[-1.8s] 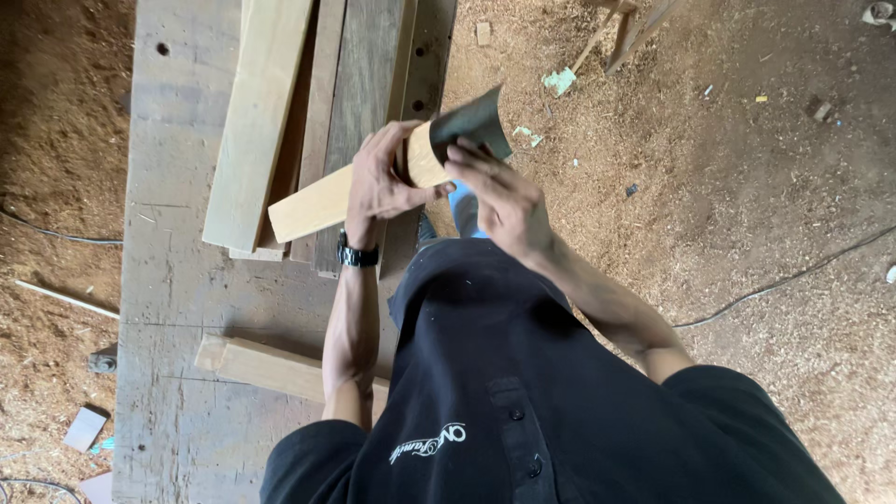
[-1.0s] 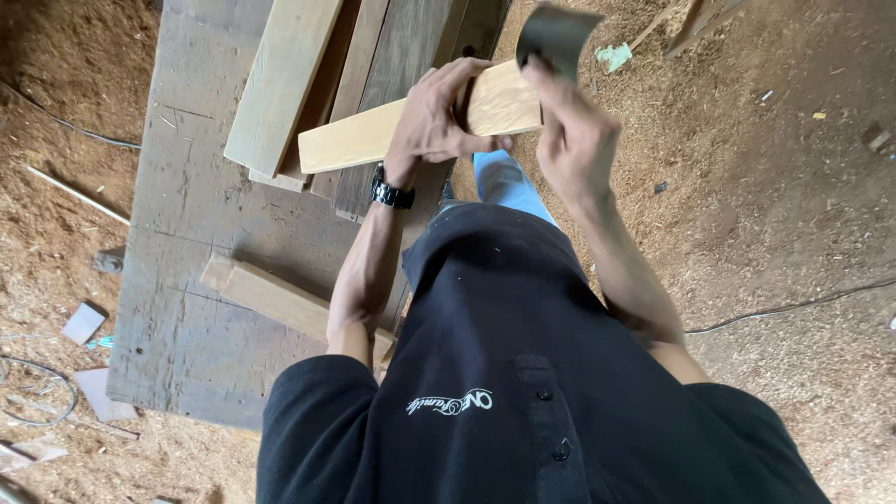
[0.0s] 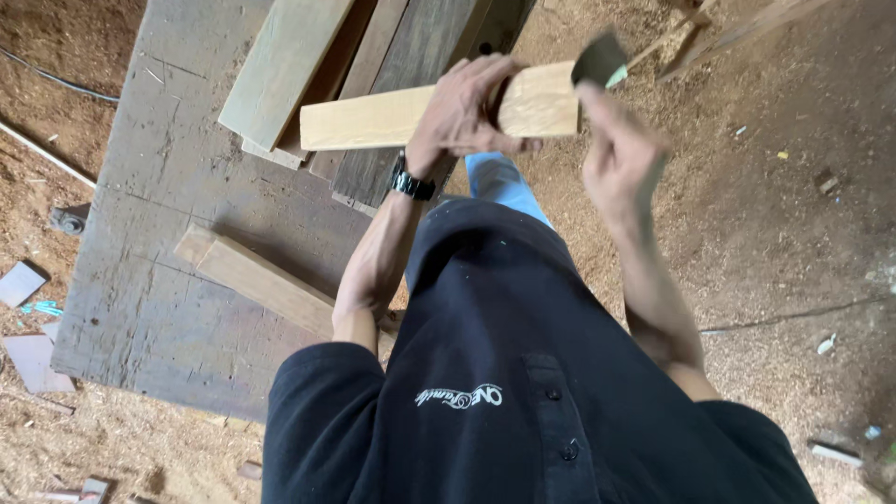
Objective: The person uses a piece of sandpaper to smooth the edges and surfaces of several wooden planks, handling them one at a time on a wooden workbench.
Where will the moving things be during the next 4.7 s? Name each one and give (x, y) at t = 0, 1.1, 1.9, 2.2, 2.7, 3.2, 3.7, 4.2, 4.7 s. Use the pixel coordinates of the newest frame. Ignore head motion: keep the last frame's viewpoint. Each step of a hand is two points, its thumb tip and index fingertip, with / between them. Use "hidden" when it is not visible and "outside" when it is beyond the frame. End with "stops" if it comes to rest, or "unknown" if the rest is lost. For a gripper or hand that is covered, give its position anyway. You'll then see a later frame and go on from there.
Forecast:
light wooden plank: (431, 115) (429, 116) (425, 114) (425, 107) (416, 133) (411, 144) stops
piece of dark sandpaper: (599, 63) (609, 46) (589, 76) (597, 72) (570, 84) (565, 58) (561, 92) (549, 96) (546, 86)
left hand: (536, 154)/(528, 70) (522, 158)/(516, 69) (531, 136)/(509, 50) (536, 124)/(489, 36) (528, 116)/(510, 76) (515, 129)/(492, 103) (509, 128)/(487, 97) stops
right hand: (597, 106)/(583, 87) (638, 63)/(629, 44) (571, 100)/(571, 87) (573, 94)/(577, 92) (581, 88)/(577, 95) (560, 87)/(558, 92) (557, 106)/(557, 112) (544, 109)/(538, 111) (544, 103)/(539, 110)

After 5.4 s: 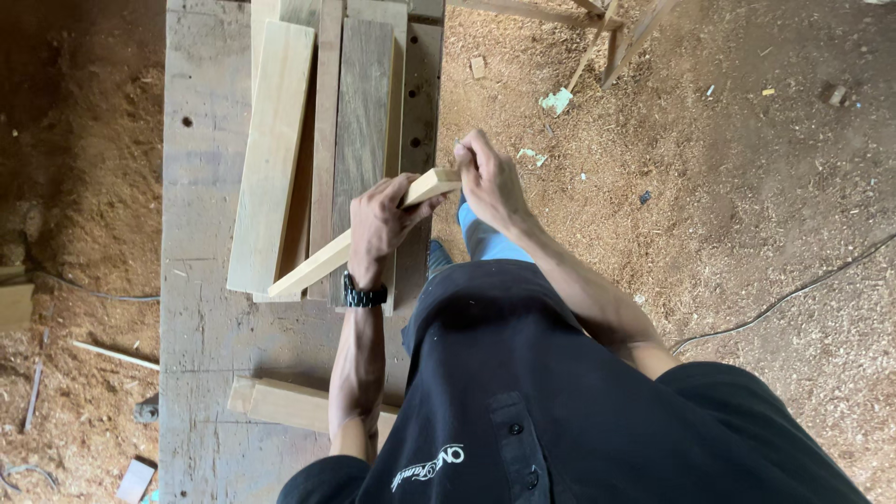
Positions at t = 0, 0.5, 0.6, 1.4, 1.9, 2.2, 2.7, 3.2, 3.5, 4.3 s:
piece of dark sandpaper: (463, 160) (461, 156) (460, 155) (455, 149) (472, 173) (472, 187) (460, 152) stops
right hand: (463, 148)/(462, 158) (462, 140)/(463, 152) (464, 153)/(467, 166) (461, 156)/(463, 167) (476, 153)/(477, 166) (482, 154)/(483, 167) (465, 153)/(466, 166) (468, 152)/(467, 165) (462, 147)/(465, 160) (460, 141)/(461, 153)

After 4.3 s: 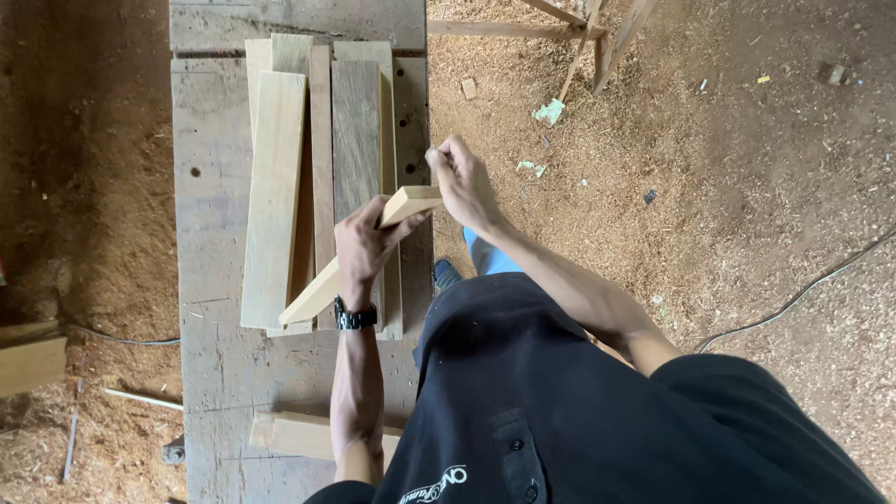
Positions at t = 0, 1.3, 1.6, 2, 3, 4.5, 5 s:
light wooden plank: (356, 259) (353, 252) (357, 255) (356, 254) (358, 241) (366, 251) (360, 240)
piece of dark sandpaper: (434, 162) (429, 170) (425, 157) (423, 174) (451, 190) (447, 158) (457, 172)
left hand: (416, 219)/(395, 207) (403, 211)/(379, 194) (406, 216)/(381, 200) (406, 217)/(379, 207) (420, 197)/(402, 184) (437, 215)/(417, 198) (425, 204)/(405, 189)
right hand: (432, 150)/(436, 162) (429, 167)/(433, 181) (431, 160)/(432, 171) (426, 154)/(430, 166) (441, 148)/(447, 161) (448, 136)/(455, 151) (455, 137)/(466, 153)

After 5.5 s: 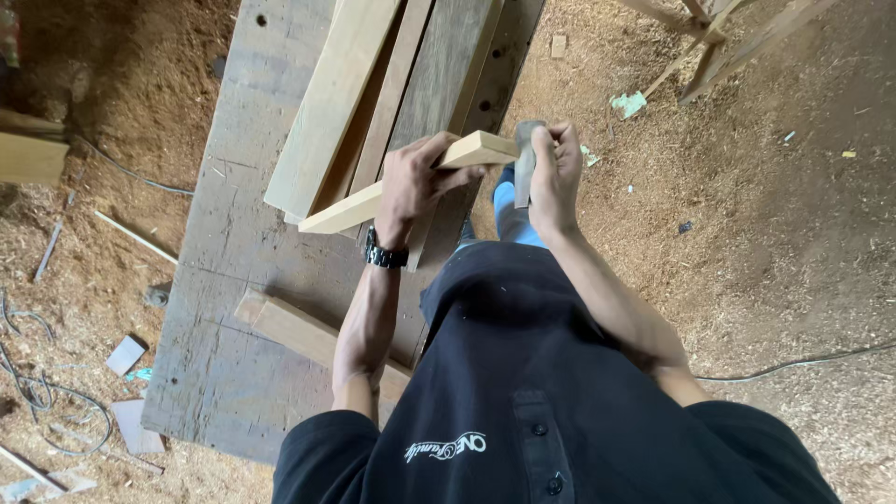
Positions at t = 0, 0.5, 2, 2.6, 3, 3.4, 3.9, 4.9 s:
light wooden plank: (398, 189) (407, 186) (399, 174) (397, 181) (404, 190) (407, 186) (403, 190) (441, 204)
piece of dark sandpaper: (525, 160) (526, 143) (522, 159) (510, 148) (525, 105) (498, 172) (546, 145) (574, 130)
left hand: (487, 173)/(466, 150) (490, 160)/(473, 138) (482, 155)/(460, 131) (478, 155)/(454, 137) (491, 160)/(470, 137) (488, 158)/(467, 138) (477, 151)/(455, 135) (481, 152)/(464, 138)
right hand: (541, 127)/(543, 142) (540, 118)/(540, 132) (538, 118)/(540, 135) (524, 87)/(527, 106) (533, 92)/(535, 112) (510, 133)/(513, 145) (573, 121)/(574, 137) (593, 124)/(594, 129)

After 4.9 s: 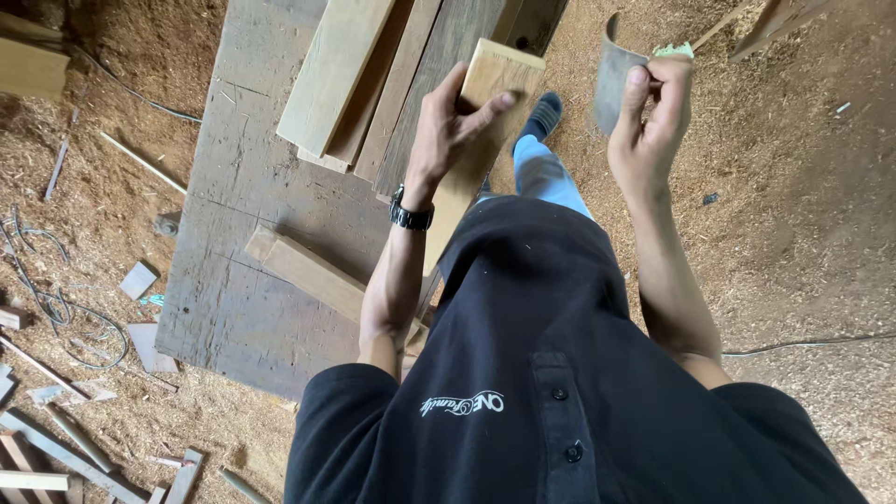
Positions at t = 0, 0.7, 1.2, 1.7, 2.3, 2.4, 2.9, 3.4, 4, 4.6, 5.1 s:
light wooden plank: (462, 161) (464, 160) (468, 170) (454, 177) (445, 192) (451, 181) (460, 185) (464, 177) (441, 183) (445, 191) (433, 207)
piece of dark sandpaper: (616, 80) (616, 70) (580, 31) (572, 57) (600, 33) (599, 27) (535, 86) (525, 85) (569, 84) (498, 103) (495, 122)
left hand: (510, 103)/(490, 86) (512, 110)/(491, 83) (511, 115)/(493, 94) (505, 121)/(485, 104) (509, 132)/(483, 121) (513, 137)/(485, 123) (521, 157)/(505, 136) (516, 151)/(508, 127) (477, 157)/(475, 129) (484, 147)/(478, 147) (438, 122)/(450, 164)
right hand: (640, 74)/(639, 79) (663, 55)/(642, 53) (578, 94)/(569, 65) (548, 110)/(530, 111) (596, 64)/(580, 44) (604, 79)/(589, 67) (579, 89)/(564, 93) (550, 113)/(536, 110) (589, 79)/(579, 74) (514, 123)/(498, 109) (506, 144)/(493, 126)

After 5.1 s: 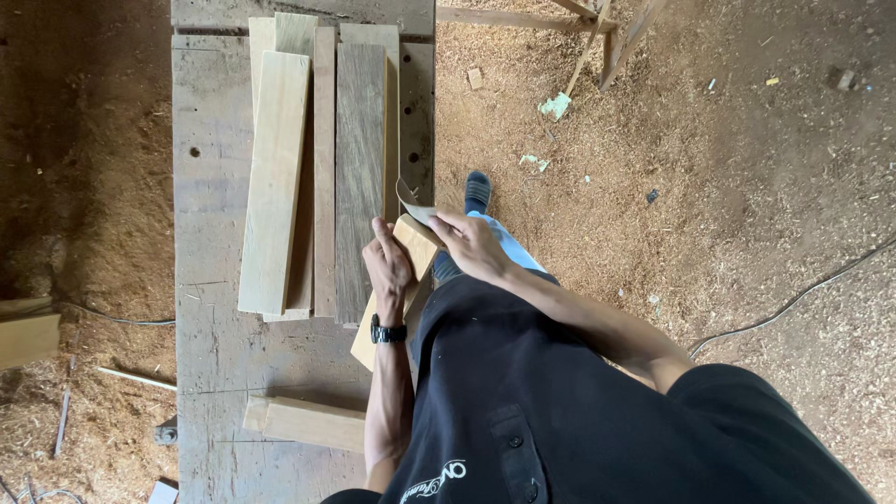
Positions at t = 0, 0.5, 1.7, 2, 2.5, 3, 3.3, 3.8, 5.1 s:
light wooden plank: (396, 291) (393, 285) (396, 257) (393, 260) (397, 269) (391, 268) (385, 272) (377, 250) (382, 245)
piece of dark sandpaper: (417, 209) (408, 196) (438, 193) (430, 186) (412, 179) (415, 198) (406, 202) (380, 173) (387, 154)
left hand: (376, 223)/(402, 252) (375, 216)/(399, 246) (375, 187)/(404, 220) (375, 191)/(404, 212) (385, 196)/(412, 215) (371, 202)/(404, 226) (356, 206)/(391, 229) (331, 192)/(382, 221) (353, 185)/(398, 200)
right hand: (431, 222)/(419, 212) (420, 211)/(414, 204) (448, 197)/(462, 216) (449, 198)/(439, 193) (429, 202)/(441, 216) (431, 214)/(424, 208) (422, 224)/(411, 212) (411, 215)/(394, 191) (421, 216)/(399, 191)

